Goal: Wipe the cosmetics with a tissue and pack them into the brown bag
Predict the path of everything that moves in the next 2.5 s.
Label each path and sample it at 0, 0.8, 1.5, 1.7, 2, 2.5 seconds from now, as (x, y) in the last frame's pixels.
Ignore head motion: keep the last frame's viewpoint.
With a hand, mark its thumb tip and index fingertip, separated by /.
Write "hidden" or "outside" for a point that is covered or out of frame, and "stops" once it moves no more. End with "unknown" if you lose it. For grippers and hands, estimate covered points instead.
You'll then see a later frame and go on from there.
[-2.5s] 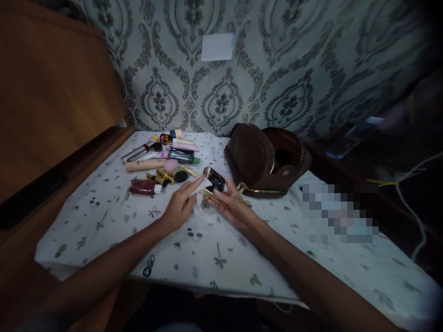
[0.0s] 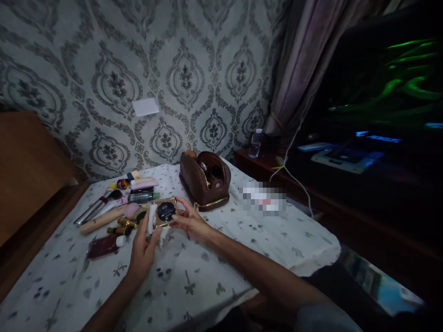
gold and black square compact: (165, 212) (214, 149) (204, 167) stops
white tissue: (153, 223) (178, 219) (184, 233) stops
left hand: (159, 224)/(150, 206) (181, 217)/(181, 208) (182, 224)/(184, 217) stops
right hand: (172, 217)/(172, 198) (216, 156)/(218, 137) (210, 163)/(203, 155) (211, 163)/(204, 156) (210, 169)/(204, 162) (207, 167)/(204, 162)

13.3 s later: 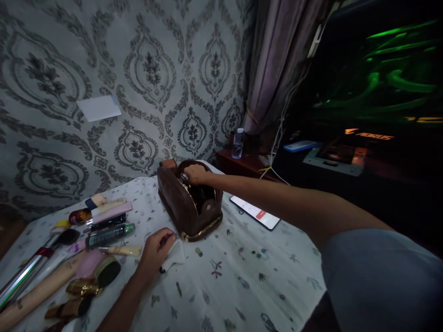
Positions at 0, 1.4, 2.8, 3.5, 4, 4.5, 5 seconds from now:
white tissue: (175, 253) (175, 252) (174, 253) (175, 252) (174, 253) (158, 258) (118, 303)
left hand: (175, 235)/(175, 242) (176, 235)/(175, 241) (174, 236)/(175, 243) (174, 235)/(174, 243) (175, 238)/(176, 243) (163, 265)/(166, 263) (128, 307)/(130, 302)
right hand: (189, 180)/(186, 176) (179, 182)/(176, 180) (203, 194)/(197, 187) (204, 188)/(196, 186) (205, 188)/(200, 184) (191, 195)/(190, 195) (160, 276)/(151, 259)

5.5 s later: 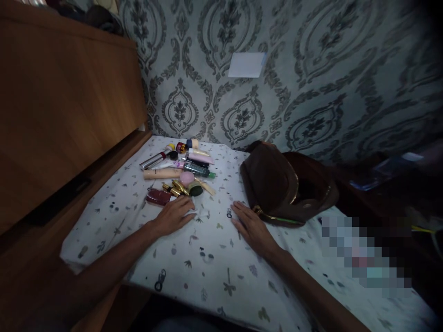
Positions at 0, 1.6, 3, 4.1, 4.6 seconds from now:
white tissue: (192, 209) (198, 209) (196, 204) (208, 197) (208, 203)
beige jar with dark blue lid: (192, 144) hidden (201, 138) (212, 198) (213, 203)
left hand: (195, 214)/(194, 213) (197, 221)/(195, 216) (197, 210)/(196, 210) (204, 196)/(212, 184) (214, 202)/(217, 189)

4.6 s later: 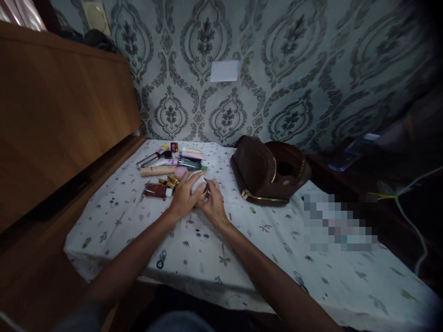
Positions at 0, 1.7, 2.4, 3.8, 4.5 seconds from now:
white tissue: (199, 184) (191, 183) (190, 189) (197, 183) (192, 182)
left hand: (204, 182)/(207, 172) (203, 183)/(198, 175) (195, 176)/(201, 182) (205, 183)/(204, 176) (205, 185)/(203, 176)
right hand: (194, 194)/(197, 181) (196, 192)/(204, 173) (196, 193)/(203, 178) (204, 191)/(208, 172) (198, 195)/(202, 174)

